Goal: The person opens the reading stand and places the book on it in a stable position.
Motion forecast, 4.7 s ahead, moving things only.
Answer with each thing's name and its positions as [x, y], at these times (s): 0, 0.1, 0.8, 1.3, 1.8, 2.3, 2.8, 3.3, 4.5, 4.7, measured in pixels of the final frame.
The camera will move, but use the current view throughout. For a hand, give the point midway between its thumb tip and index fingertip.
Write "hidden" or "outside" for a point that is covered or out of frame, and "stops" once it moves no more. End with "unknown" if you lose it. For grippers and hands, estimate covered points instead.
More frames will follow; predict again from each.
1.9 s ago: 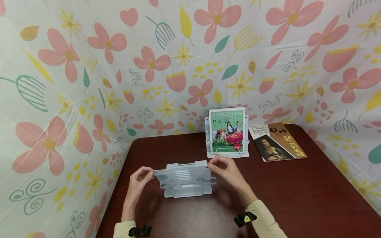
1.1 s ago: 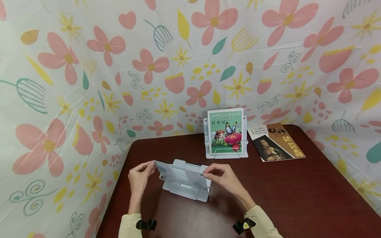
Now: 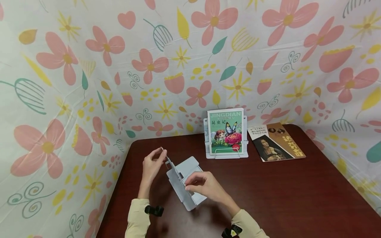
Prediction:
pale blue folding reading stand: [183, 182] [183, 182] [184, 183] [183, 183] [188, 182] [193, 180] [195, 179] [193, 178] [189, 179] [187, 178]
left hand: [170, 150] [174, 150] [179, 150] [179, 149] [188, 148] [198, 148] [202, 148] [193, 148] [185, 157] [182, 158]
right hand: [192, 186] [189, 187] [199, 186] [208, 187] [209, 186] [209, 186] [210, 185] [202, 195] [196, 203] [197, 201]

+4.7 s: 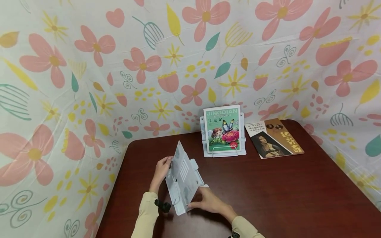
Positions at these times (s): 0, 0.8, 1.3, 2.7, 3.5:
pale blue folding reading stand: [184, 178] [180, 170] [181, 172] [179, 163] [179, 162]
left hand: [179, 157] [165, 161] [164, 163] [163, 168] [164, 171]
right hand: [194, 201] [204, 188] [208, 177] [211, 167] [213, 164]

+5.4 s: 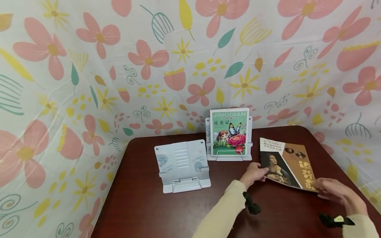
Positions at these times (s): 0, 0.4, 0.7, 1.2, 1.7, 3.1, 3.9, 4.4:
brown and white book with a woman's portrait: [286, 165] [288, 155] [253, 142] [201, 138] [181, 138] [182, 162] [182, 162] hidden
left hand: [273, 169] [264, 166] [230, 154] [186, 150] [168, 151] [166, 171] [171, 186] unknown

